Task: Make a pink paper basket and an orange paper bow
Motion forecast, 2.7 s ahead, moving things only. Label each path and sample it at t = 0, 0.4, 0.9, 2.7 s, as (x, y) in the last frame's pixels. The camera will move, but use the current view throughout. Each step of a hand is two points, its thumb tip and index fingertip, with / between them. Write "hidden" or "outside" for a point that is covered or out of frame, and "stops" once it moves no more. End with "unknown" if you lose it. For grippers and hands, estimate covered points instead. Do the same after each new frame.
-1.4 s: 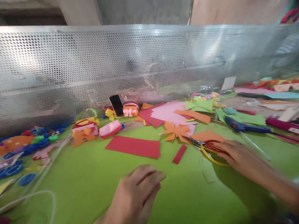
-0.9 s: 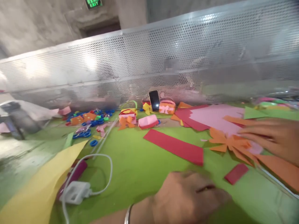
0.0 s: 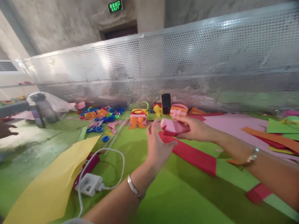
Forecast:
pink paper basket: (173, 128) (195, 149) (194, 153) (192, 147)
left hand: (174, 141)/(160, 119) (188, 161)/(192, 138) (192, 167)/(192, 138) (181, 131)/(181, 144)
right hand: (173, 136)/(168, 118) (195, 157)/(187, 135) (197, 163)/(188, 147) (199, 149)/(189, 133)

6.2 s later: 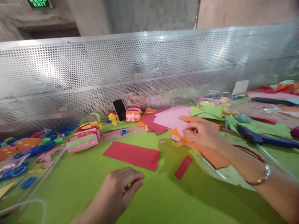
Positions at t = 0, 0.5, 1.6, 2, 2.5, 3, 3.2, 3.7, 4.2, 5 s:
orange paper bow cutout: (187, 138) (147, 192) (117, 185) (119, 180) (123, 180) (125, 196) (129, 201) (129, 201) (117, 196) (112, 197)
left hand: (140, 179)/(145, 183) (134, 167)/(161, 179) (115, 166)/(130, 158) (120, 181)/(127, 157) (125, 181)/(130, 163) (141, 183)/(137, 178) (141, 187)/(139, 185) (142, 191)/(143, 187) (140, 185)/(141, 179) (140, 181)/(140, 171)
right hand: (185, 129)/(187, 135) (161, 194)/(163, 205) unknown

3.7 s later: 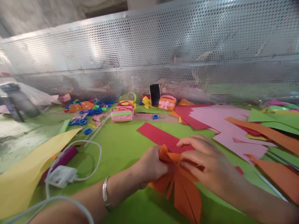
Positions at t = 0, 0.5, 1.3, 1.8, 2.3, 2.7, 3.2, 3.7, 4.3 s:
orange paper bow cutout: (178, 174) (173, 165) (172, 163) (172, 162) (173, 161) (171, 160) (174, 163) (169, 174) (175, 161)
left hand: (176, 172)/(178, 169) (176, 165)/(176, 161) (180, 162)/(178, 153) (180, 159)/(174, 150) (178, 159)/(173, 148) (176, 159)/(172, 148) (177, 161)/(169, 152) (174, 177)/(173, 152) (175, 159)/(172, 151)
right hand: (184, 155)/(182, 162) (183, 158)/(185, 166) (189, 170)/(177, 178) (189, 172)/(174, 179) (193, 173)/(175, 180) (192, 174)/(179, 181) (185, 156)/(182, 162) (185, 163)/(182, 171) (210, 118)/(213, 127)

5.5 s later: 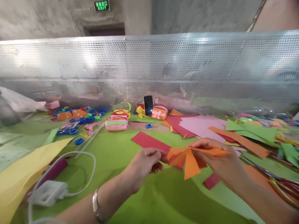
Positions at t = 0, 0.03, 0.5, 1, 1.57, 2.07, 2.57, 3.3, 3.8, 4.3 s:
orange paper bow cutout: (189, 157) (189, 156) (183, 157) (177, 188) (178, 191) (171, 186) (172, 186) (172, 187) (178, 189) (177, 191)
blue hot glue gun: hidden hidden outside outside outside outside hidden hidden hidden (214, 179)
left hand: (165, 155)/(167, 156) (165, 153)/(167, 156) (163, 145)/(160, 149) (167, 190)/(177, 183) (174, 197)/(172, 184) (171, 183)/(173, 174) unknown
right hand: (191, 149)/(192, 148) (190, 147)/(191, 147) (185, 157)/(185, 156) (178, 176)/(171, 169) (187, 171)/(170, 173) (177, 175)/(167, 170) (278, 146)/(264, 140) unknown

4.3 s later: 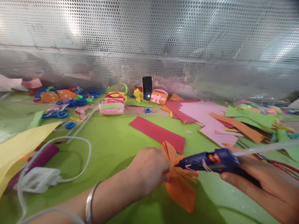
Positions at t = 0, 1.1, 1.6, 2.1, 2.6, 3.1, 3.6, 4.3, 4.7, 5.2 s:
orange paper bow cutout: (175, 173) (176, 174) (173, 163) (176, 170) (180, 174) (180, 175) (179, 175) (179, 176) (179, 176) (177, 175)
blue hot glue gun: (213, 162) (206, 163) outside outside hidden hidden hidden hidden hidden hidden
left hand: (166, 178)/(161, 181) (167, 180)/(164, 178) (162, 164)/(162, 171) (167, 172)/(166, 176) (169, 181)/(165, 178) (168, 181)/(164, 178) (166, 180)/(165, 178) (167, 179)/(166, 177) (168, 182)/(165, 178) (167, 181)/(163, 178)
right hand: (225, 171)/(210, 162) (215, 170)/(212, 170) outside (293, 141)/(275, 136) (184, 147)/(180, 147) (184, 153)/(182, 161) (184, 157)/(180, 167) (184, 158)/(182, 167) (182, 161)/(182, 171) (185, 159)/(184, 170)

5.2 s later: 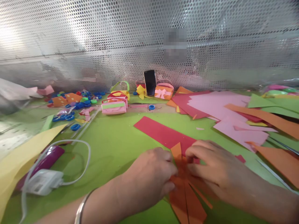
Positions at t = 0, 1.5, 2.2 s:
orange paper bow cutout: (184, 180) (174, 201) (176, 172)
left hand: (173, 187)/(168, 184) (179, 176)/(179, 174) (169, 154)/(171, 143)
right hand: (193, 162)/(193, 176) (204, 178)/(200, 178) (191, 147)/(193, 153)

